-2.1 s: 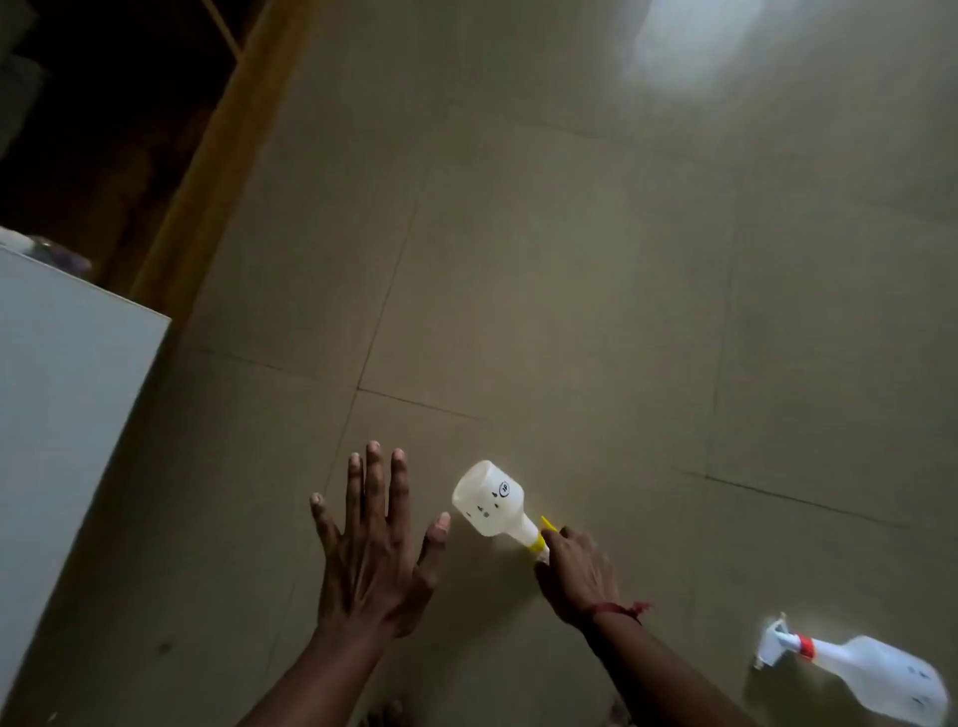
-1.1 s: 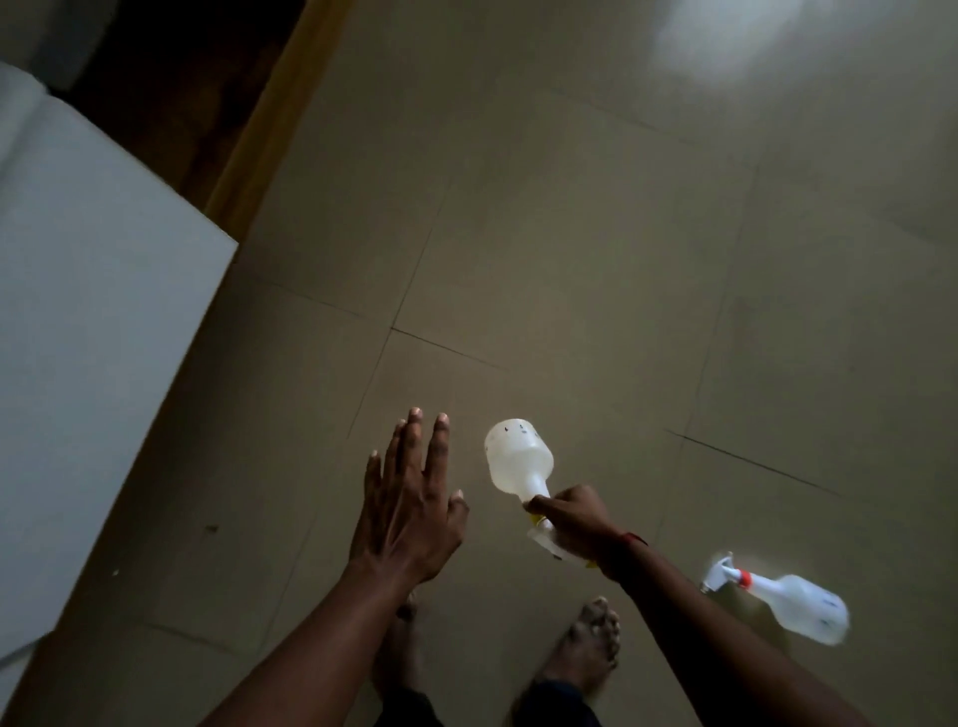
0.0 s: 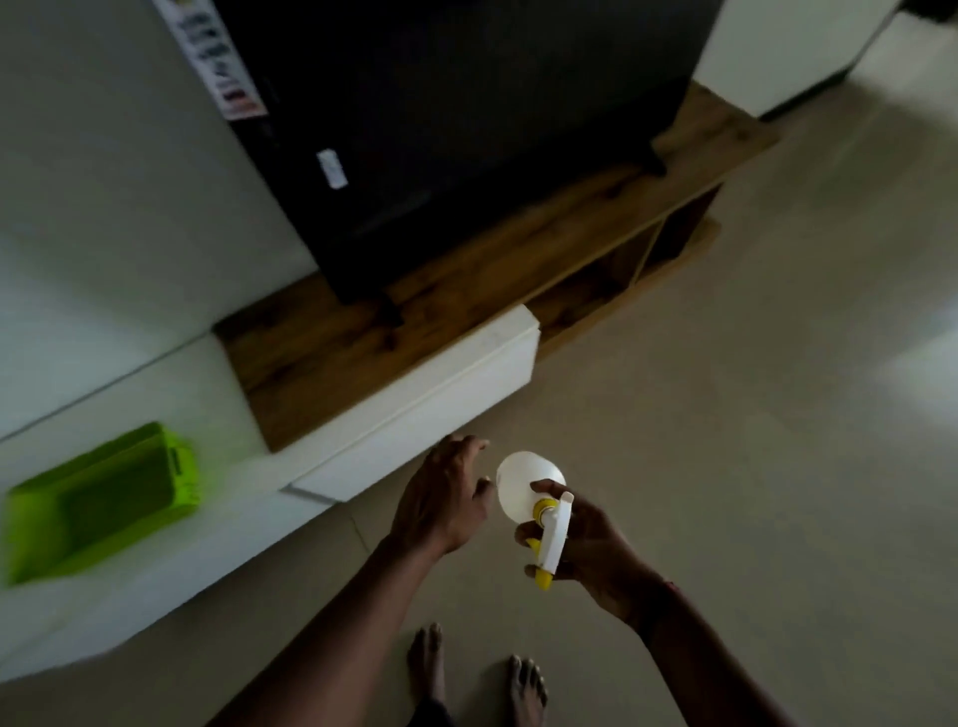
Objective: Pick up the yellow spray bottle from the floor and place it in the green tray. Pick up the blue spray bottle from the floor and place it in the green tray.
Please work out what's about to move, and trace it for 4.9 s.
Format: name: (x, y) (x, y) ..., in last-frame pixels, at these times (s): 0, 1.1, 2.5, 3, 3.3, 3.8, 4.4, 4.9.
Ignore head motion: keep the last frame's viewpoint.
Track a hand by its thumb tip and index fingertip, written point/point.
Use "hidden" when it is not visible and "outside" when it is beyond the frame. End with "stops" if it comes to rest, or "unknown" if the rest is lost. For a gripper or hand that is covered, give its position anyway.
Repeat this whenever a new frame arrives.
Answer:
yellow spray bottle: (539, 507) (22, 491) (59, 503) stops
left hand: (490, 476)/(484, 434) outside outside outside outside outside outside outside
right hand: (540, 537)/(530, 491) outside (35, 513)/(28, 476) outside outside outside outside outside

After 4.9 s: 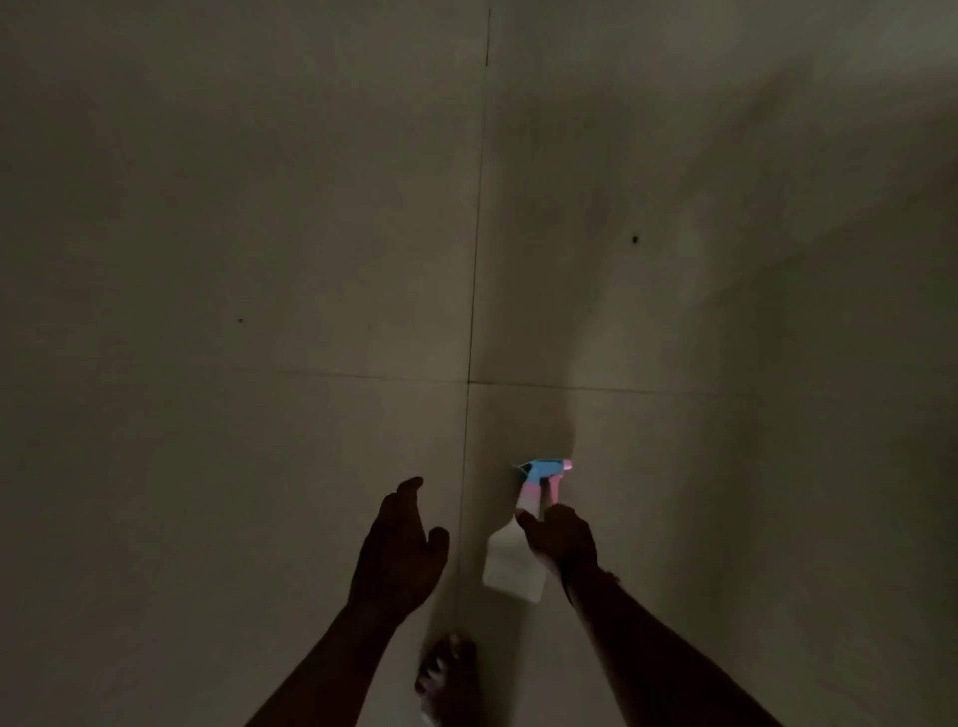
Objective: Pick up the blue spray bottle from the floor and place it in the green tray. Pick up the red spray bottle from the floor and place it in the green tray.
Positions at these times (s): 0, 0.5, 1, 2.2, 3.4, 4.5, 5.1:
blue spray bottle: (522, 537) (543, 559) outside hidden hidden hidden hidden
left hand: (441, 527)/(416, 473) (456, 554)/(432, 498) (866, 641)/(807, 516) unknown
right hand: (521, 509)/(540, 519) (541, 514)/(550, 520) outside unknown

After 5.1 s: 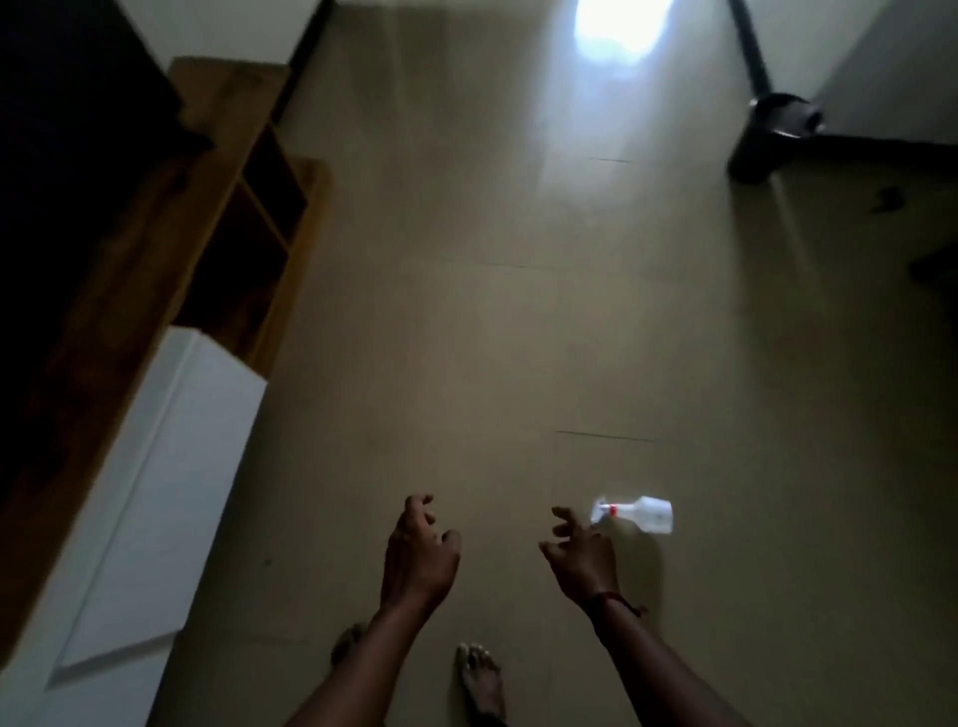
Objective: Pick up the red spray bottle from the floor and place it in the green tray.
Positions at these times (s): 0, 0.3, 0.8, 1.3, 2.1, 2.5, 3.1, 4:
red spray bottle: (636, 513) (636, 513) (636, 513) (636, 505) (609, 513) (575, 448) (352, 512) outside
left hand: (452, 533)/(432, 500) (536, 506)/(520, 472) (568, 469)/(558, 452) (560, 472)/(554, 460) (562, 465)/(553, 452) (524, 396)/(513, 383) (226, 485)/(205, 473) outside
right hand: (541, 547)/(549, 515) (603, 541)/(613, 517) (621, 504)/(625, 490) (624, 515)/(617, 497) (607, 492)/(610, 483) (584, 418)/(586, 416) (340, 479)/(347, 456) outside

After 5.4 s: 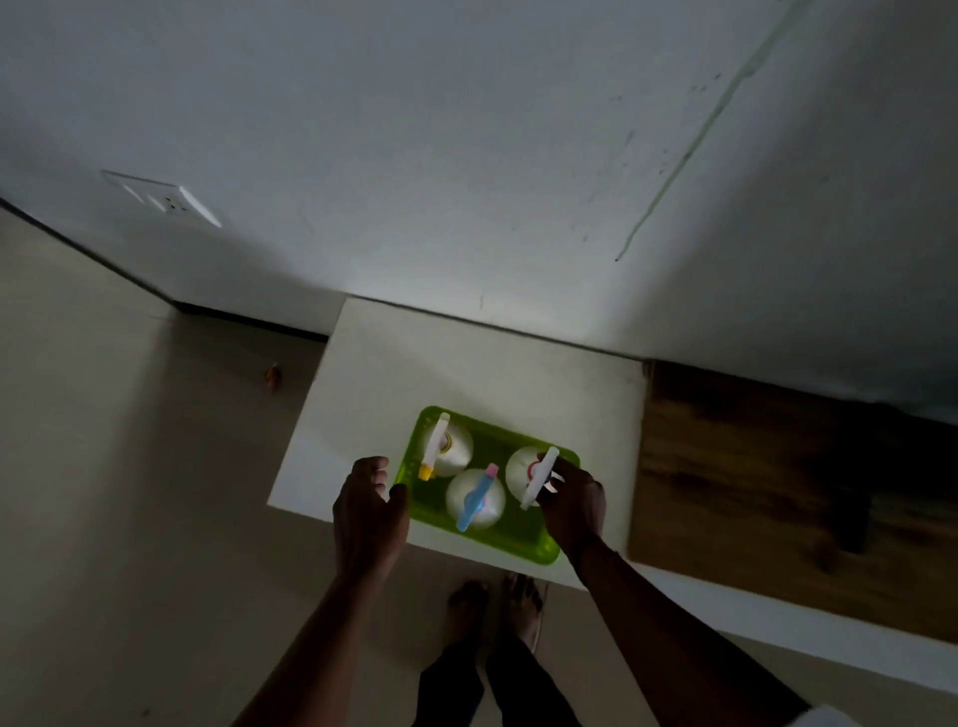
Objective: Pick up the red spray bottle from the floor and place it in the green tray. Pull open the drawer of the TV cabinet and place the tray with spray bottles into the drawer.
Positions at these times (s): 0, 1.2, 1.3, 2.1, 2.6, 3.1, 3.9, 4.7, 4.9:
white cabinet drawer: (775, 634) (775, 634) (775, 634) (775, 634) (776, 629) (778, 632) (767, 668) (770, 695) (768, 703)
left hand: (399, 488)/(387, 464) (656, 718)/(651, 675) outside/(678, 684) (702, 695)/(700, 628) (680, 694)/(683, 627) (700, 720)/(688, 636) outside/(682, 707) outside/(642, 714) outside
right hand: (536, 480)/(538, 464) outside/(791, 713) outside/(815, 725) (749, 696)/(770, 645) (732, 706)/(765, 643) outside/(767, 653) outside outside outside

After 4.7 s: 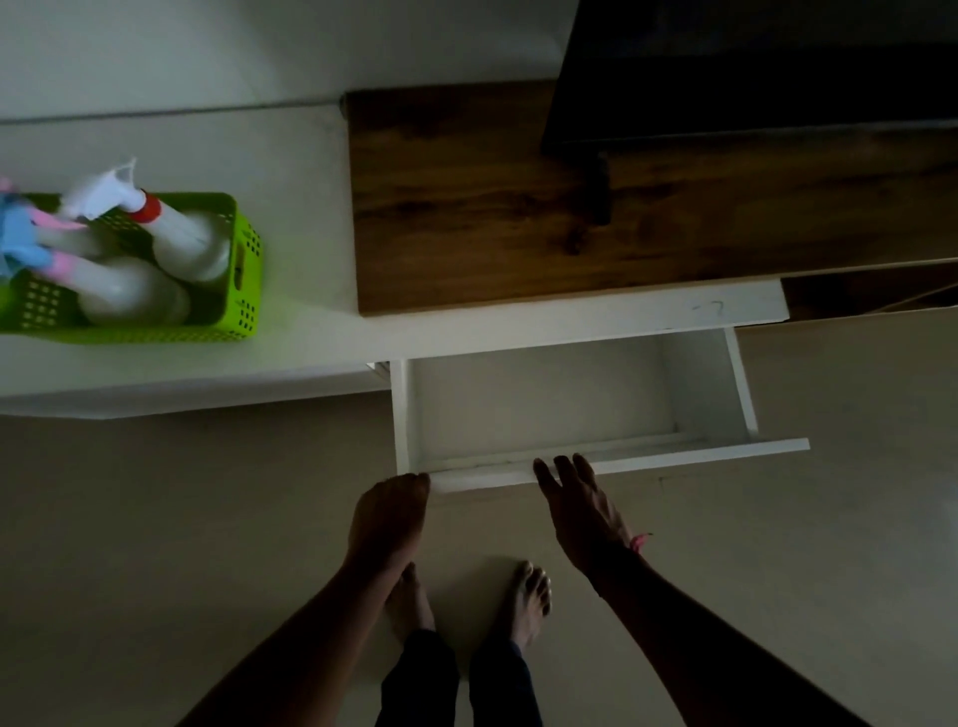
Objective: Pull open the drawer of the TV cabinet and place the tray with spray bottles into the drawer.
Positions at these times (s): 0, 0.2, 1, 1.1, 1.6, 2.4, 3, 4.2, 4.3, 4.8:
yellow spray bottle: (67, 240) (67, 240) (67, 240) (67, 240) (67, 240) (67, 240) (180, 389) (504, 414) stops
blue spray bottle: (102, 285) (102, 285) (102, 285) (102, 285) (102, 285) (102, 285) (272, 422) (550, 444) (549, 443) (547, 435)
red spray bottle: (171, 229) (171, 229) (171, 229) (171, 229) (171, 229) (171, 229) (333, 350) (595, 408) (590, 407) (582, 397)
green plastic tray: (127, 270) (127, 270) (127, 270) (127, 270) (127, 270) (135, 280) (273, 404) (547, 427) (545, 426) (542, 417)
white cabinet drawer: (584, 420) (584, 429) (586, 451) stops
left hand: (418, 496)/(424, 471) (422, 508)/(426, 488) (411, 544)/(414, 503) (402, 530)/(395, 495) (103, 418)/(111, 431) (10, 300)/(12, 312) (175, 441)/(166, 457) (478, 463)/(465, 448) (479, 465)/(465, 448) (470, 458)/(466, 450)
right hand: (571, 498)/(540, 447) (574, 521)/(544, 464) (563, 543)/(543, 479) (519, 523)/(509, 456) (264, 383)/(286, 372) (241, 319)/(250, 295) (426, 425)/(421, 397) (608, 464)/(616, 446) (604, 464)/(613, 447) (598, 450)/(607, 437)

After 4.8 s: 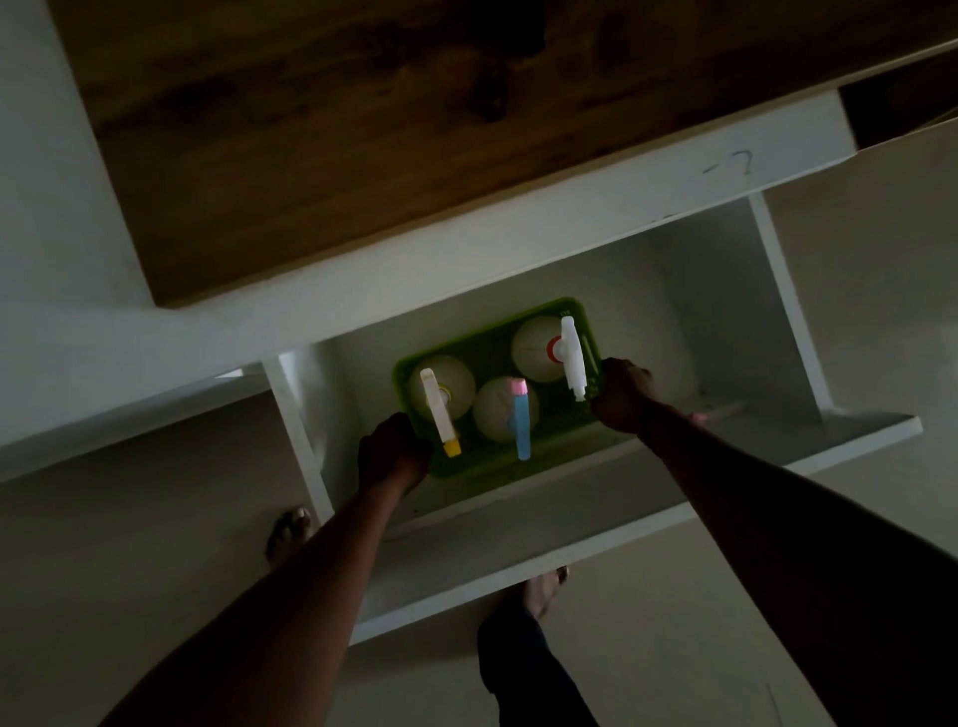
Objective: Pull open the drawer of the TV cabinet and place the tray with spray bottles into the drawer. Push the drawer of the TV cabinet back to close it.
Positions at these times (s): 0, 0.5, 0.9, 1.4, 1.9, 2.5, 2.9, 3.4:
blue spray bottle: (510, 414) (506, 419) (506, 419) (506, 419) (506, 419) (457, 320) hidden hidden
green plastic tray: (500, 388) (500, 397) (500, 397) (500, 397) (500, 397) (467, 326) hidden hidden
white cabinet drawer: (572, 427) (572, 427) (572, 427) (572, 427) (554, 405) (537, 340) (534, 309) (534, 291)
left hand: (425, 449)/(417, 440) (418, 451)/(412, 444) (483, 584)/(471, 549) unknown
right hand: (588, 401)/(598, 380) (601, 409)/(594, 388) (629, 518)/(621, 480) unknown

